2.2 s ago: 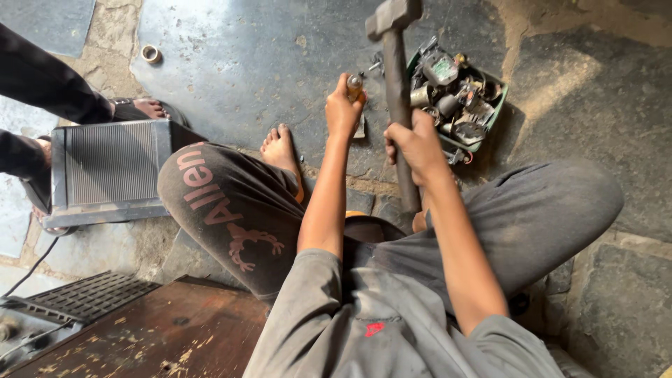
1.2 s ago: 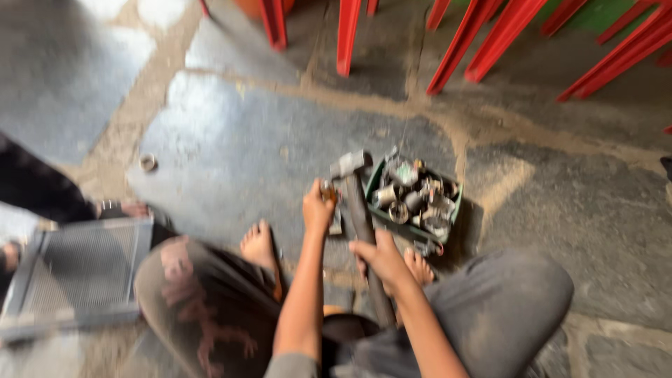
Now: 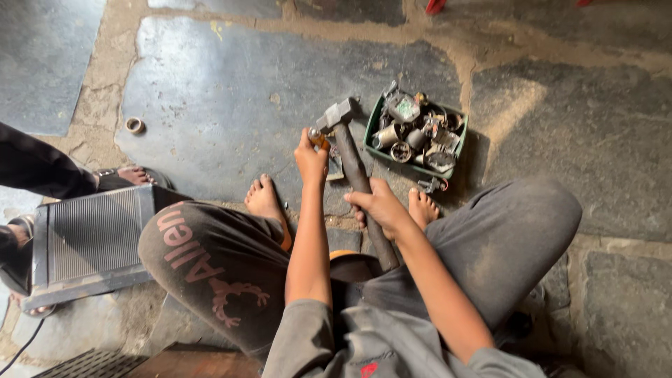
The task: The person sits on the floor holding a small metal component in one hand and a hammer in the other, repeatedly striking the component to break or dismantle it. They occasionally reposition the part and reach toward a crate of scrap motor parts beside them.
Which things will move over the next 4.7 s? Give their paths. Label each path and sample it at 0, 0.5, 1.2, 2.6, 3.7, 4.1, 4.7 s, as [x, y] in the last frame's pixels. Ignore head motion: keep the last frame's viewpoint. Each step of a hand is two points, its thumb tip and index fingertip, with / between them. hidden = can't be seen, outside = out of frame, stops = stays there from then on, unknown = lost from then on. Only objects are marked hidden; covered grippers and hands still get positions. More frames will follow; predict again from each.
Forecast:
sledge hammer with dark handle: [354, 168] [357, 166] [358, 137] [371, 136] [354, 142] [366, 141] [380, 147]
orange-handled screwdriver: [319, 141] [327, 141] [327, 139] [338, 139] [339, 153] [335, 147] [333, 142]
left hand: [325, 141]/[316, 135] [333, 140]/[322, 132] [334, 138]/[325, 130] [346, 145]/[335, 129] [347, 153]/[338, 137] [343, 147]/[331, 134] [340, 141]/[328, 135]
right hand: [346, 196]/[354, 196] [350, 192]/[356, 194] [368, 164]/[365, 176] [371, 179]/[380, 174] [359, 194]/[369, 180] [364, 191]/[371, 184] [370, 189]/[382, 186]

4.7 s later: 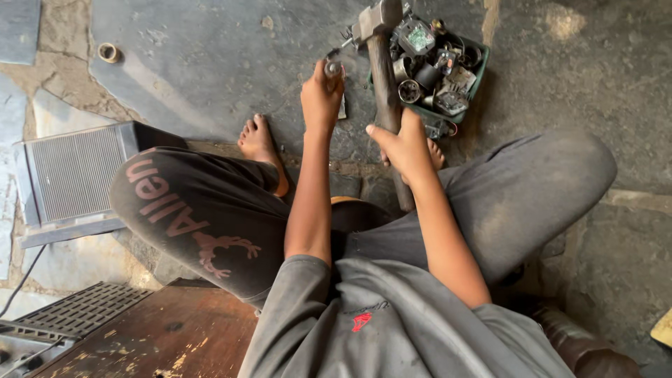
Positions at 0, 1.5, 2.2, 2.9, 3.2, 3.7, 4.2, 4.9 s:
sledge hammer with dark handle: [385, 82] [400, 101] [389, 88] [383, 96] [377, 99] [362, 92] [376, 100] [377, 99]
orange-handled screwdriver: [333, 76] [301, 79] [318, 62] [338, 78] [347, 73] [338, 72] [328, 71] [336, 74]
left hand: [340, 75]/[327, 67] [317, 72]/[301, 73] [330, 58]/[307, 52] [349, 77]/[333, 73] [356, 75]/[341, 71] [348, 74]/[344, 67] [338, 70]/[323, 69] [347, 75]/[332, 73]
right hand: [371, 130]/[384, 128] [379, 131]/[391, 121] [374, 133]/[385, 131] [367, 133]/[379, 135] [361, 136]/[372, 135] [370, 139]/[382, 127] [360, 138]/[373, 136] [361, 139]/[374, 135]

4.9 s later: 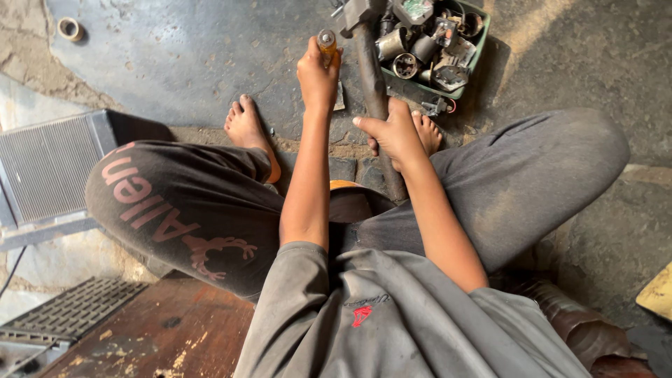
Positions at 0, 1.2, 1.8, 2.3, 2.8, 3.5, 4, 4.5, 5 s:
sledge hammer with dark handle: [373, 76] [400, 80] [392, 81] [388, 82] [382, 84] [402, 53] [380, 78] [383, 66] [342, 76]
right hand: [356, 120]/[370, 115] [374, 105]/[385, 110] [369, 101]/[381, 106] [365, 103]/[378, 111] [360, 107]/[374, 113] [371, 92]/[385, 83] [363, 120]/[376, 115] [363, 110]/[379, 104] [350, 132]/[357, 108]

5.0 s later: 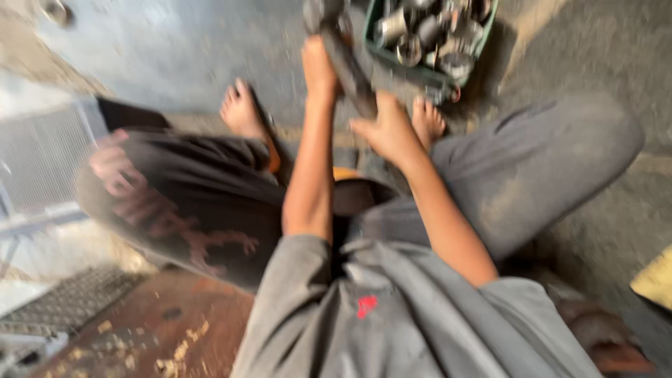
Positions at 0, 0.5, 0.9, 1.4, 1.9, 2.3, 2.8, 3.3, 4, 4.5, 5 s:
sledge hammer with dark handle: [344, 61] [379, 66] [383, 13] [350, 46] [385, 40] [361, 49] [354, 83] [372, 52] [349, 59] [396, 65] [389, 74]
orange-handled screwdriver: [324, 26] [320, 26] [333, 32] [334, 30] [336, 29] [336, 40] [338, 38] [340, 36] [329, 41] [321, 45] [318, 18]
left hand: [331, 36]/[326, 23] [332, 27]/[313, 20] [344, 33]/[326, 22] [338, 36]/[332, 30] [347, 38]/[332, 25] [344, 44]/[336, 27] [338, 36]/[329, 25] [347, 44]/[333, 32] [348, 37]/[342, 32] [338, 32]/[319, 18] [344, 11]/outside
right hand: [353, 120]/[361, 94] [366, 110]/[376, 106] [384, 80]/[393, 66] [352, 114]/[368, 100] [366, 89]/[382, 86] [364, 99]/[382, 74] [343, 116]/[354, 109] [360, 101]/[380, 86] [361, 124]/[386, 105] [379, 101]/[391, 91] [366, 86]/[375, 90]

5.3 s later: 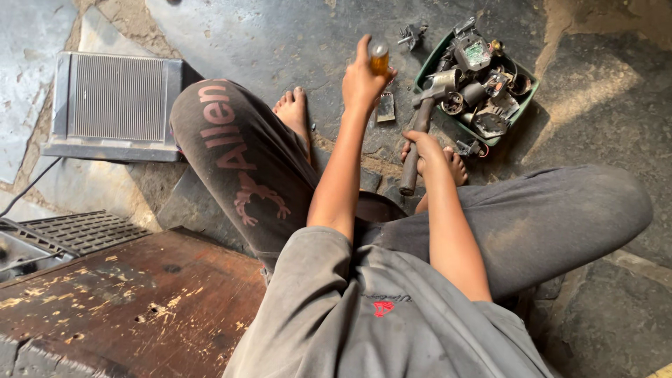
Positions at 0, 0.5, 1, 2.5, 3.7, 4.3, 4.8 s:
sledge hammer with dark handle: [420, 128] [400, 150] [394, 162] hidden hidden [407, 136] [407, 136]
orange-handled screwdriver: [379, 61] [361, 140] [359, 133] [359, 133] [359, 133] [361, 136] [368, 140]
left hand: [397, 69]/[366, 34] [377, 129]/[345, 124] [379, 50]/[367, 51] [480, 167]/[466, 162] [469, 287]/[475, 272] [493, 255]/[490, 245] [522, 189]/[527, 163]
right hand: [396, 122]/[400, 129] [382, 141]/[385, 146] [385, 154]/[392, 159] [385, 116]/[409, 88] [382, 117]/[404, 96] [346, 155]/[367, 139] [359, 159]/[365, 152]

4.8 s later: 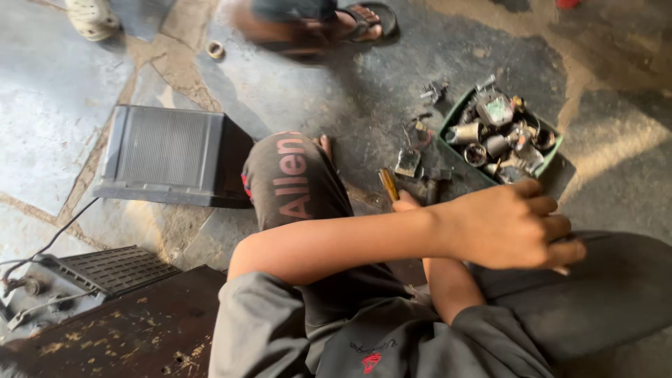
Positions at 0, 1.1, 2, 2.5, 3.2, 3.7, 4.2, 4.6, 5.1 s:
orange-handled screwdriver: [395, 194] [437, 148] [397, 195] [382, 209] [387, 204] [387, 214] [390, 199] [392, 186] [405, 167]
left hand: [564, 270]/[569, 243] [477, 72]/[462, 6] [292, 171]/[244, 140] [372, 200]/[339, 150] [400, 199]/[355, 136] [453, 150]/[444, 75] [513, 128]/[530, 51] [477, 96]/[463, 27] [445, 95]/[423, 30]
right hand: [383, 208]/[389, 201] [434, 140]/[431, 142] [389, 196]/[388, 190] [380, 191]/[385, 187] [379, 192]/[384, 189] [382, 223]/[394, 200] [385, 228]/[390, 207] [384, 180]/[388, 189] [384, 163]/[391, 171]

